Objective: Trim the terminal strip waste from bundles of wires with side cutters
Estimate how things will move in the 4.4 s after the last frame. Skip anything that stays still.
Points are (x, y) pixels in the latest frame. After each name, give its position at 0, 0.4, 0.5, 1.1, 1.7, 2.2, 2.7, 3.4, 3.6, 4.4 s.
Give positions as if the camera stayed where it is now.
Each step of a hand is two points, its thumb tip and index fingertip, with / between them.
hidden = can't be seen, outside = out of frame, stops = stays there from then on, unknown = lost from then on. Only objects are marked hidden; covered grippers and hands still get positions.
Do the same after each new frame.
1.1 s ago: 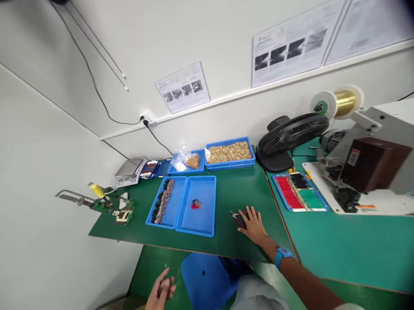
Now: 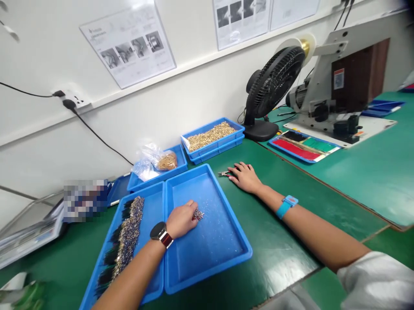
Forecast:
red and green wire bundle: (197, 215) (195, 216) (194, 217) (181, 214) (171, 193) (171, 194) (170, 207) (177, 211) (169, 217) (174, 213)
left hand: (194, 220)/(196, 217) (197, 220)/(193, 216) (197, 220)/(194, 216) (191, 206)/(188, 206) (175, 192)/(178, 187) (178, 200)/(183, 189) (176, 213)/(185, 204) (182, 217)/(192, 212) (180, 222)/(184, 225) (180, 217)/(186, 216)
right hand: (230, 179)/(229, 169) (232, 182)/(230, 172) (231, 182)/(230, 172) (225, 183)/(225, 171) (179, 203)/(177, 192) (171, 199)/(173, 205) (172, 195)/(178, 197) (171, 203)/(157, 186) (171, 216)/(157, 203) (173, 202)/(159, 188)

